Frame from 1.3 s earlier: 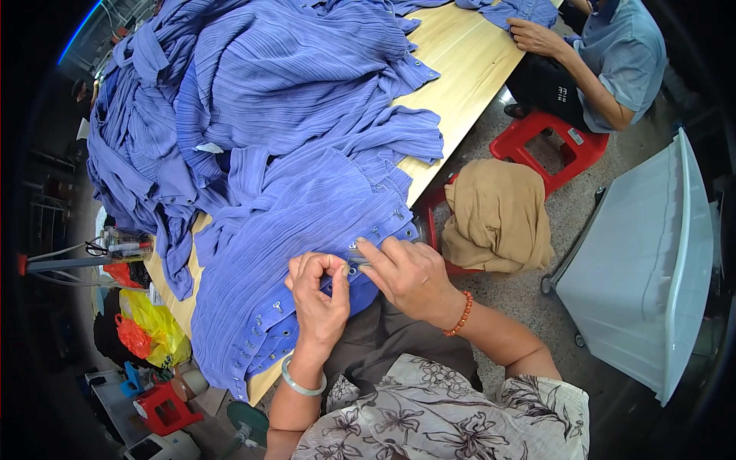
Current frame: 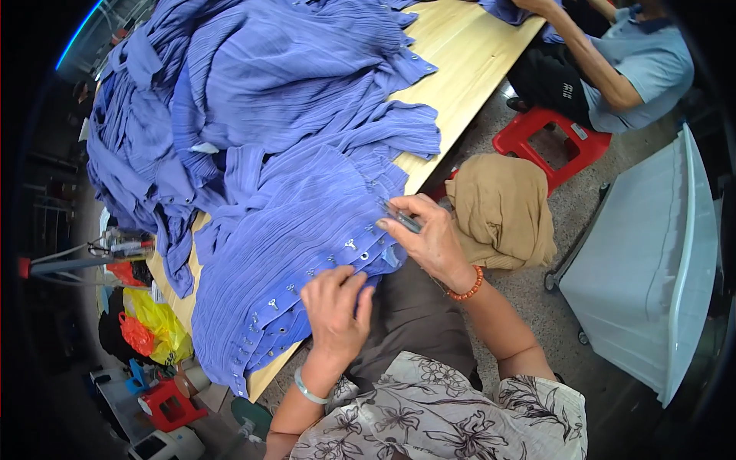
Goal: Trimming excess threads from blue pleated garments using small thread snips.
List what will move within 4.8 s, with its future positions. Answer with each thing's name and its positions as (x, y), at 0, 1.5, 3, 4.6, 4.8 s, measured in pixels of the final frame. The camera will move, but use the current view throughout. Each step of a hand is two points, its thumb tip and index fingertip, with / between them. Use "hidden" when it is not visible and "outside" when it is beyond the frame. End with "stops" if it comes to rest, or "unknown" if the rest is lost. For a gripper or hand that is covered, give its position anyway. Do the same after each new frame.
small gray thread snips: (401, 217) (416, 203) (396, 223) (429, 196) (428, 197)
blue pleated garment with hooks and eyelets: (293, 244) (299, 227) (301, 228) (306, 215) (306, 214)
left hand: (366, 291)/(360, 276) (365, 245)/(361, 234) (393, 288)/(395, 287) (376, 236)/(374, 220) (378, 233)/(374, 219)
right hand: (384, 222)/(391, 207) (391, 219)/(392, 212) (400, 238)/(401, 211) (401, 207)/(401, 209) (404, 207)/(405, 210)

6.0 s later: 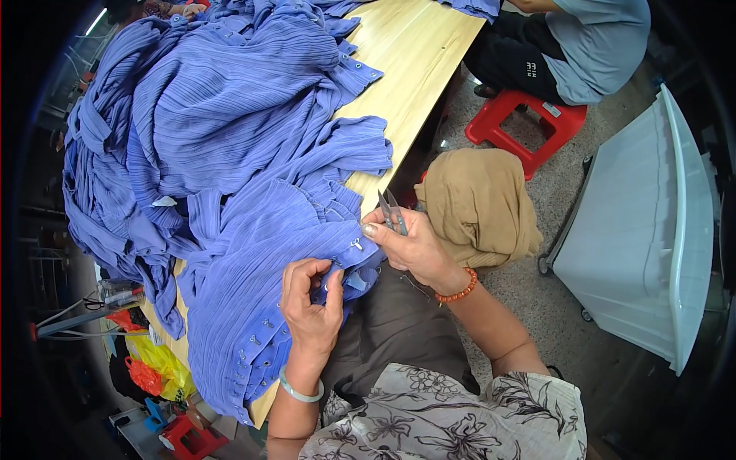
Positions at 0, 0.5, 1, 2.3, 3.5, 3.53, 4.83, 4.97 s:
small gray thread snips: (392, 215) (392, 217) (391, 226) (387, 244) (351, 263) (350, 263) (392, 228) (420, 232)
left hand: (335, 273)/(325, 268) (337, 273)/(326, 260) (351, 269)/(339, 252) (339, 266)/(338, 261) (325, 264)/(327, 262) (324, 264)/(326, 262) (352, 289)/(353, 284) (413, 348)/(410, 349)
right hand: (365, 226)/(361, 228) (367, 233)/(358, 230) (369, 239)/(354, 229) (370, 256)/(353, 231) (364, 279)/(353, 250) (365, 279)/(354, 249) (394, 239)/(396, 216) (401, 228)/(408, 220)

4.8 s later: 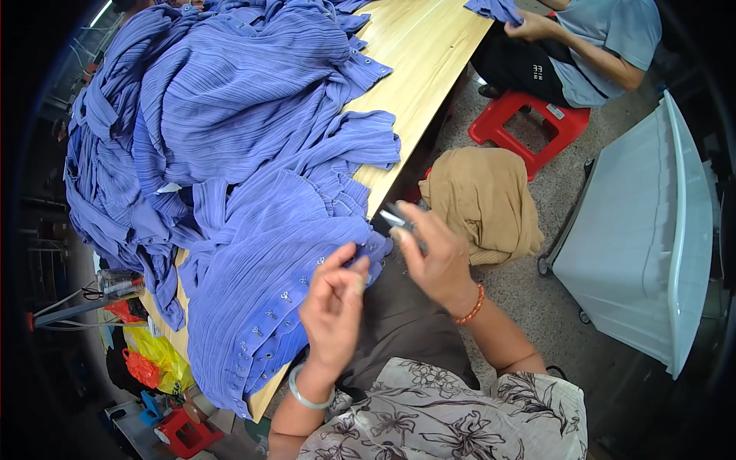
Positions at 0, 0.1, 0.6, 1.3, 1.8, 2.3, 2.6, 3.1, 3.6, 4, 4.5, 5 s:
small gray thread snips: (399, 221) (426, 226) (394, 216) (406, 202) (409, 214) (341, 299) (299, 318) (314, 264) (324, 212) (306, 185) (287, 138) (320, 158)
blue pleated garment with hooks and eyelets: (276, 250) (276, 250) (273, 260) (265, 274) (250, 285) (240, 307) (242, 309) (235, 321) (235, 334) (253, 310) (237, 317) (238, 320)
left hand: (358, 280)/(359, 276) (417, 341)/(413, 342) (396, 334)/(385, 340) (295, 309)/(276, 297) (281, 316)/(269, 303) (255, 360)/(238, 353) (247, 381)/(231, 373) (231, 395)/(225, 389) (202, 410)/(204, 406) (206, 381)/(208, 378) (199, 381)/(201, 378) (206, 375)/(208, 372)
right hand: (400, 232)/(403, 209) (407, 222)/(414, 214) (371, 221)/(372, 215) (377, 213)/(384, 217) (375, 229)/(375, 219) (347, 300)/(315, 290) (310, 312)/(276, 305) (322, 261)/(298, 254) (311, 239)/(314, 229) (294, 214)/(306, 203) (274, 168)/(289, 161) (302, 176)/(318, 172)

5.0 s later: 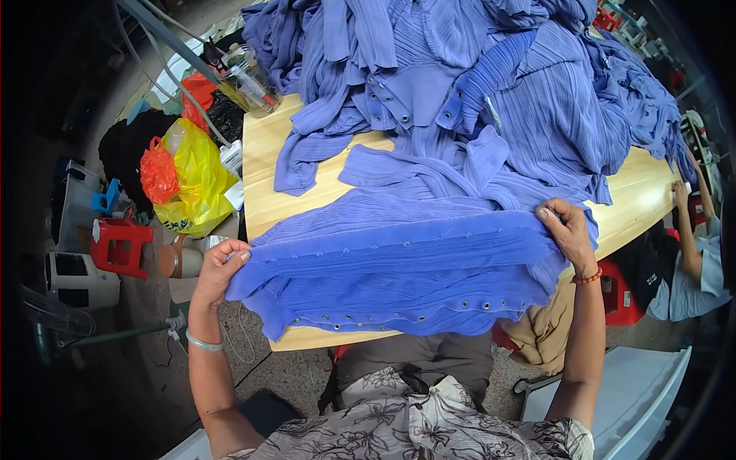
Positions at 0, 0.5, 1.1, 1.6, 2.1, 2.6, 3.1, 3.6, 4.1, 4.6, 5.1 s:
small gray thread snips: (555, 214) (567, 236) (578, 233) (589, 238) (584, 231) (558, 248) (590, 238) (572, 250) (566, 244) (575, 242) (581, 242)
blue pleated garment with hooks and eyelets: (391, 255) (416, 255) (456, 251) (500, 253) (513, 255) (512, 259) (505, 255) stops
left hand: (248, 254)/(250, 253) (244, 254)/(245, 251) (289, 234)/(289, 219) (529, 211)/(527, 189) (554, 223)/(551, 227) (555, 212)/(549, 223) (556, 215)/(550, 229) (555, 217)/(551, 229) (554, 218)/(548, 230) (552, 224)/(546, 232) (542, 209)/(533, 221)
right hand: (537, 211)/(539, 216) (550, 243)/(550, 243) (559, 236)/(556, 217) (575, 236)/(566, 215) (567, 229)/(561, 219) (557, 243)/(567, 223) (575, 224)/(572, 225) (565, 255)/(579, 231) (559, 254)/(573, 232) (572, 250)/(582, 234) (569, 229)/(564, 227)

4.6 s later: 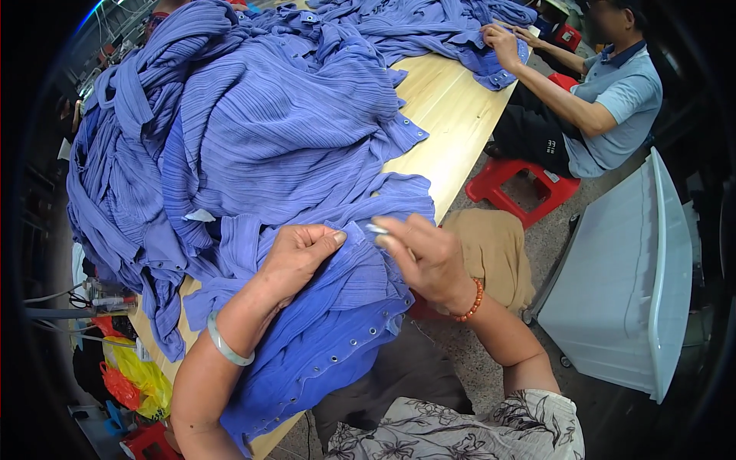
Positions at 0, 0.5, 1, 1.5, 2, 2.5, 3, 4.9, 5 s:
small gray thread snips: (381, 231) (390, 224) (394, 215) (338, 275) (316, 292) (320, 297) (310, 318) (298, 307) (296, 304)
blue pleated garment with hooks and eyelets: (322, 308) (311, 311) (304, 321) (292, 327) (289, 332) (285, 335) (286, 352) stops
left hand: (344, 237)/(351, 245) (310, 244)/(323, 253) (289, 293)/(301, 288) (284, 287)/(291, 301) (286, 282)/(296, 299) (279, 284)/(291, 295) (276, 327)/(271, 293) (268, 310)/(270, 288) (265, 310)/(268, 289)
right hand: (386, 240)/(381, 218) (363, 227)/(359, 228) (368, 217)/(366, 223) (342, 286)/(327, 255) (327, 303)/(305, 280) (331, 310)/(307, 284) (318, 330)/(295, 303) (287, 327)/(285, 295) (286, 324)/(287, 298)

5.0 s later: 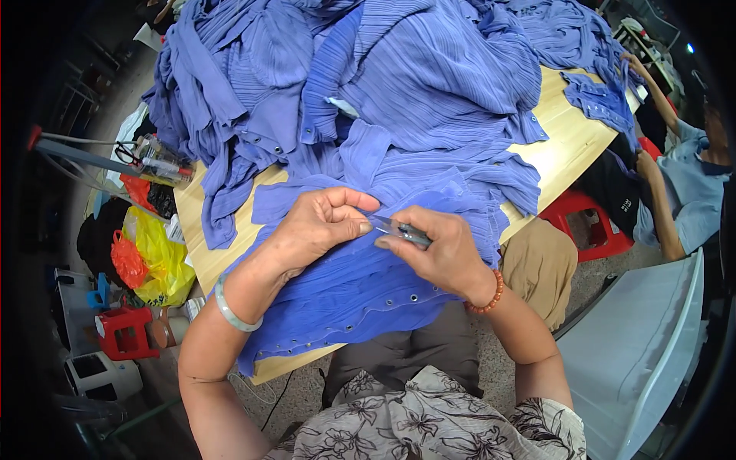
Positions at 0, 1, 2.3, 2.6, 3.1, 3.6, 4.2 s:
small gray thread snips: (401, 230) (366, 267) (359, 271) (375, 310) (367, 302) (360, 260) (440, 219)
blue pleated garment with hooks and eyelets: (362, 270) (340, 280) (340, 275) (337, 274) (338, 274) (372, 260) (374, 250)
left hand: (368, 224)/(373, 206) (327, 273)/(332, 255) (321, 256)/(325, 254) (321, 255)/(325, 252) (321, 254)/(323, 250) (315, 260)/(314, 259) (305, 256)/(304, 253)
right hand: (383, 246)/(394, 222) (375, 279)/(361, 243) (343, 273)/(343, 267) (361, 322)/(362, 305) (347, 305)/(348, 279) (366, 266)/(379, 244) (426, 241)/(429, 220)

